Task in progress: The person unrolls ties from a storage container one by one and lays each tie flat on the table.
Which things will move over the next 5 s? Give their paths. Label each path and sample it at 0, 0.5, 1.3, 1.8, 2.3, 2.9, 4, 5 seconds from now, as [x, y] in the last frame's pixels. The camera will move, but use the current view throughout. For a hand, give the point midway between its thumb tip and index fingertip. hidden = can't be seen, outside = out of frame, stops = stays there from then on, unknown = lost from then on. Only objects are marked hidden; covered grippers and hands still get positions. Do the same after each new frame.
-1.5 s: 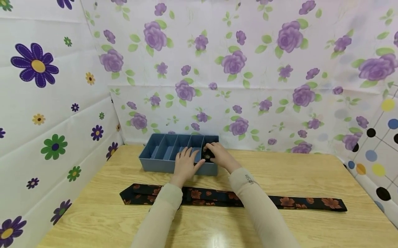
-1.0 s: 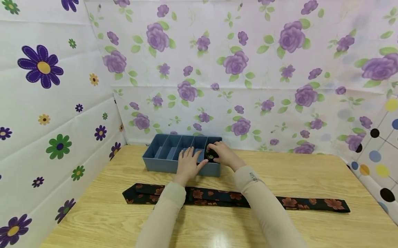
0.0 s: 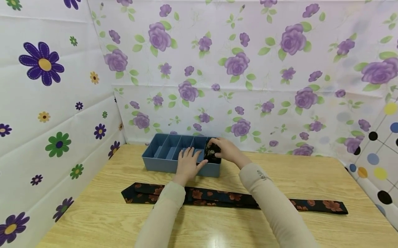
black tie with pale flowers: [213, 152] [214, 151] [220, 148] [222, 159] [225, 173] [229, 186] [231, 221] [230, 222]
left hand: [202, 155] [202, 155] [203, 155] [203, 155] [203, 154] [209, 163] [226, 209] [221, 214]
right hand: [208, 150] [210, 146] [218, 144] [221, 154] [224, 167] [229, 181] [230, 214] [232, 215]

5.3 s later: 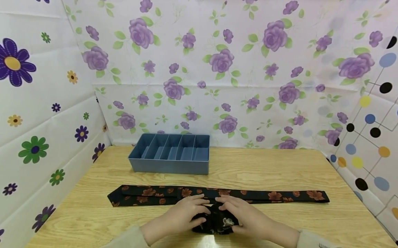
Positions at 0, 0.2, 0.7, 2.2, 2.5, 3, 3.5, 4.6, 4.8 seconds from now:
left hand: [206, 215] [206, 220] [207, 225] [208, 223] [206, 224] [202, 224] [196, 222] [189, 221] [193, 220]
right hand: [220, 214] [220, 216] [223, 216] [230, 218] [232, 218] [231, 218] [230, 216] stops

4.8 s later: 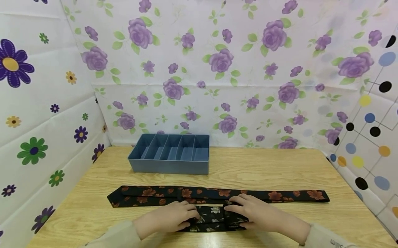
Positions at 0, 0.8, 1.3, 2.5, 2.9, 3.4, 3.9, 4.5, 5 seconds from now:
black tie with pale flowers: [211, 218] [216, 222] [217, 223] [218, 223] [218, 223] [216, 223] [212, 220] [208, 221] [203, 221]
left hand: [193, 220] [211, 222] [214, 222] [214, 223] [212, 224] [206, 224] [198, 224] [191, 225] [184, 226]
right hand: [228, 215] [227, 215] [227, 217] [234, 216] stops

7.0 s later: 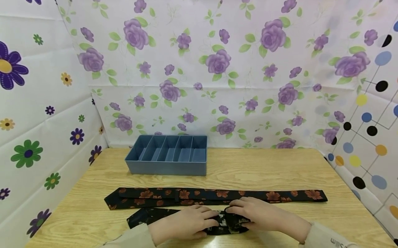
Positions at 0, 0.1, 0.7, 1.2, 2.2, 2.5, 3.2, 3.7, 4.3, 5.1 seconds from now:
black tie with pale flowers: [213, 228] [213, 229] [213, 229] [213, 229] [213, 230] [214, 230] [213, 230] [213, 230] [213, 223] [206, 223]
right hand: [230, 216] [230, 216] [231, 219] [232, 219] [236, 217] [237, 216] [239, 217] [241, 217] [239, 217] [235, 218]

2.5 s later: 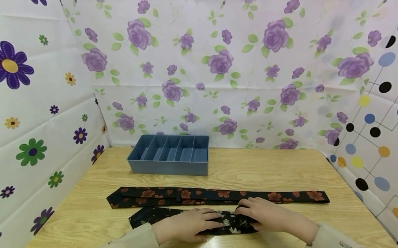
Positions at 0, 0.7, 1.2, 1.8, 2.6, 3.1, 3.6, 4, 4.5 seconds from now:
black tie with pale flowers: [215, 229] [215, 230] [215, 230] [215, 223] [207, 223] [203, 223] [206, 228] [212, 229] [216, 231]
left hand: [213, 230] [214, 231] [212, 229] [203, 229] [192, 230] [191, 230] [203, 228] [211, 229] [215, 231]

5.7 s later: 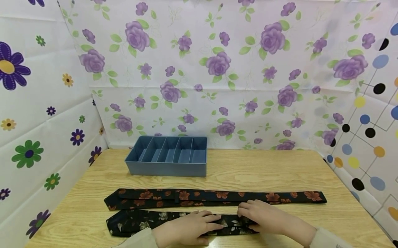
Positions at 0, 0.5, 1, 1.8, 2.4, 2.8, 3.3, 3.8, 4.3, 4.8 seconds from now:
black tie with pale flowers: [216, 231] [216, 231] [216, 231] [217, 231] [211, 232] [208, 231] [208, 231] [213, 231] [165, 217] [173, 217]
left hand: [215, 232] [215, 232] [215, 231] [211, 231] [206, 231] [201, 230] [201, 230] [212, 230] [224, 230] [229, 232]
right hand: [239, 221] [242, 221] [246, 221] [249, 221] [249, 223] [249, 223] [249, 223] [251, 223] [255, 223] [257, 222]

